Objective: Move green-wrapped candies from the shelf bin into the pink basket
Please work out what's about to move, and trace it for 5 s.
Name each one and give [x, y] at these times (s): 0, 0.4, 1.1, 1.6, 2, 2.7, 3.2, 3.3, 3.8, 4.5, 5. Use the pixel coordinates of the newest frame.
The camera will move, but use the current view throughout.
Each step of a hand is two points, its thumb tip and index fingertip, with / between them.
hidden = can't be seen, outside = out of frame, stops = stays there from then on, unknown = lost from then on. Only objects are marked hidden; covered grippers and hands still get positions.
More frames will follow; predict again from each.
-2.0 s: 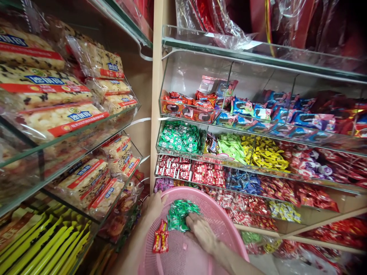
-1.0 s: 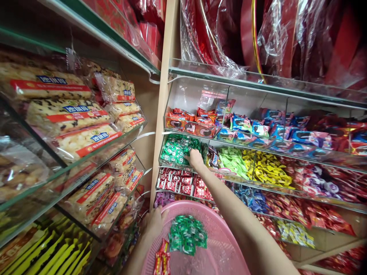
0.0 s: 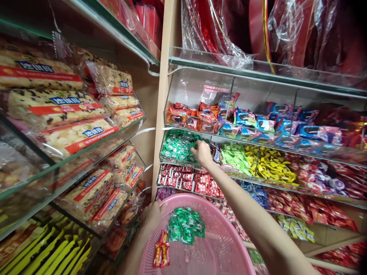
pink plastic basket: [195, 246] [192, 249] [195, 253] [195, 255] [195, 257] [197, 259] [197, 259] [197, 259] [195, 252] [193, 240] [192, 238]
handful of green-wrapped candies: [194, 148] [187, 209] [186, 234] [187, 241] [186, 247] [187, 260] [189, 236] [188, 236] hidden hidden hidden
right hand: [193, 148]/[193, 147] [189, 209]/[185, 208] [196, 237]/[187, 237] [193, 246]/[188, 239] [191, 249]/[188, 249] [194, 264]/[191, 256] [192, 246]/[188, 235] [192, 248]/[187, 234] [186, 240]/[186, 230] [189, 158]/[187, 156] [196, 145]/[193, 143]

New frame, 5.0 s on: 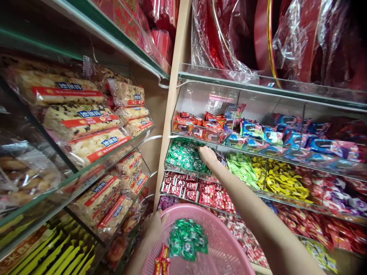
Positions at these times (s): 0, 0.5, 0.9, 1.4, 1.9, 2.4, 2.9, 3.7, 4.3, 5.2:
pink plastic basket: [196, 254] [195, 253] [195, 253] [195, 254] [195, 254] [195, 254] [196, 265] [196, 273] [197, 274] [195, 269]
handful of green-wrapped candies: hidden hidden hidden hidden [195, 160] [196, 163] [201, 164] [199, 249] [202, 254] [203, 252]
right hand: [202, 154]/[199, 152] [198, 159]/[197, 157] [199, 158]/[198, 159] [199, 166]/[195, 165] [196, 163]/[196, 164] [196, 165]/[197, 166] [199, 165]/[197, 163] [209, 254]/[199, 253] [207, 264]/[199, 250] [197, 248]/[205, 242]

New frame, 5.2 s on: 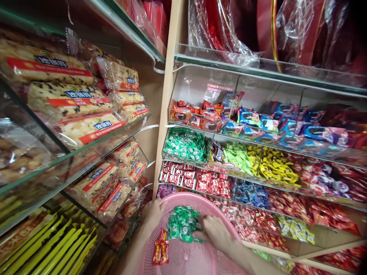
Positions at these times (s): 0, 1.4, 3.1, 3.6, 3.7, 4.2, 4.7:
pink plastic basket: [192, 246] [193, 237] stops
right hand: [194, 229]/[200, 223] [197, 153]/[195, 150] unknown

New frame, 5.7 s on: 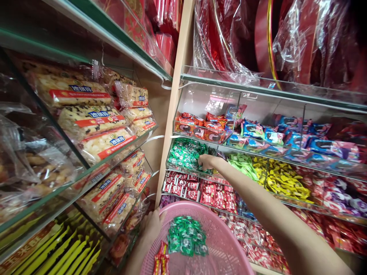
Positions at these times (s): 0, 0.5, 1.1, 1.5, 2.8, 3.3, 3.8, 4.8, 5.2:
pink plastic basket: [195, 252] [195, 253] [197, 256] [197, 257] [194, 265] [195, 266] [195, 268] [195, 266] [195, 263]
handful of green-wrapped candies: hidden [197, 161] [197, 161] [197, 162] [203, 236] [200, 242] [201, 244] stops
right hand: [206, 170]/[202, 169] [196, 165]/[194, 160] [196, 164]/[195, 159] [196, 164]/[196, 164] [205, 239]/[201, 237] [207, 243]/[200, 243] [208, 257]/[196, 241] [207, 252]/[199, 240] [209, 256]/[200, 241]

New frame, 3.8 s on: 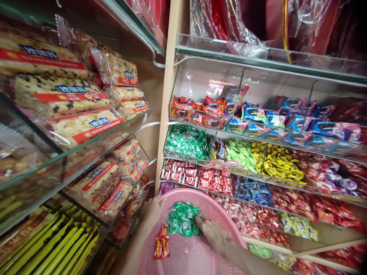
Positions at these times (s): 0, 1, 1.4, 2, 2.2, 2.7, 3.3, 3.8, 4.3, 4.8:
pink plastic basket: [193, 244] [192, 242] [192, 239] [192, 232] [191, 229] [190, 229] [189, 231] stops
handful of green-wrapped candies: hidden hidden hidden hidden hidden [182, 145] [190, 144] [186, 145] stops
right hand: [204, 234]/[193, 221] [203, 230]/[196, 220] [205, 233]/[197, 221] [185, 145]/[188, 151] [179, 141]/[184, 151] [180, 143]/[183, 148] [188, 143]/[189, 145] [183, 146]/[186, 145] [185, 147]/[185, 140] [183, 147]/[183, 144]

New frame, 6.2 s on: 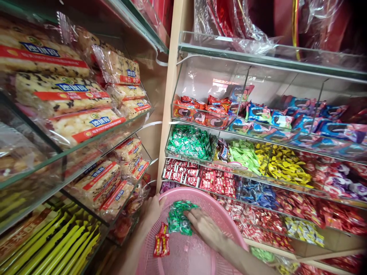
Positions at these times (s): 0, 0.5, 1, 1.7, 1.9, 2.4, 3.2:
pink plastic basket: [193, 243] [193, 244] [193, 241] [203, 246] [209, 250] [206, 235] [186, 213]
left hand: [164, 196]/[161, 200] [164, 197]/[160, 200] [165, 197]/[162, 202] [175, 201]/[172, 203] [179, 204]/[175, 206] [176, 201]/[173, 204] [156, 197]/[156, 193]
right hand: [195, 221]/[182, 215] [197, 225]/[183, 213] [197, 229]/[184, 211] [203, 234]/[194, 212] [208, 238]/[197, 214] [202, 187]/[198, 176] [197, 152]/[197, 150]

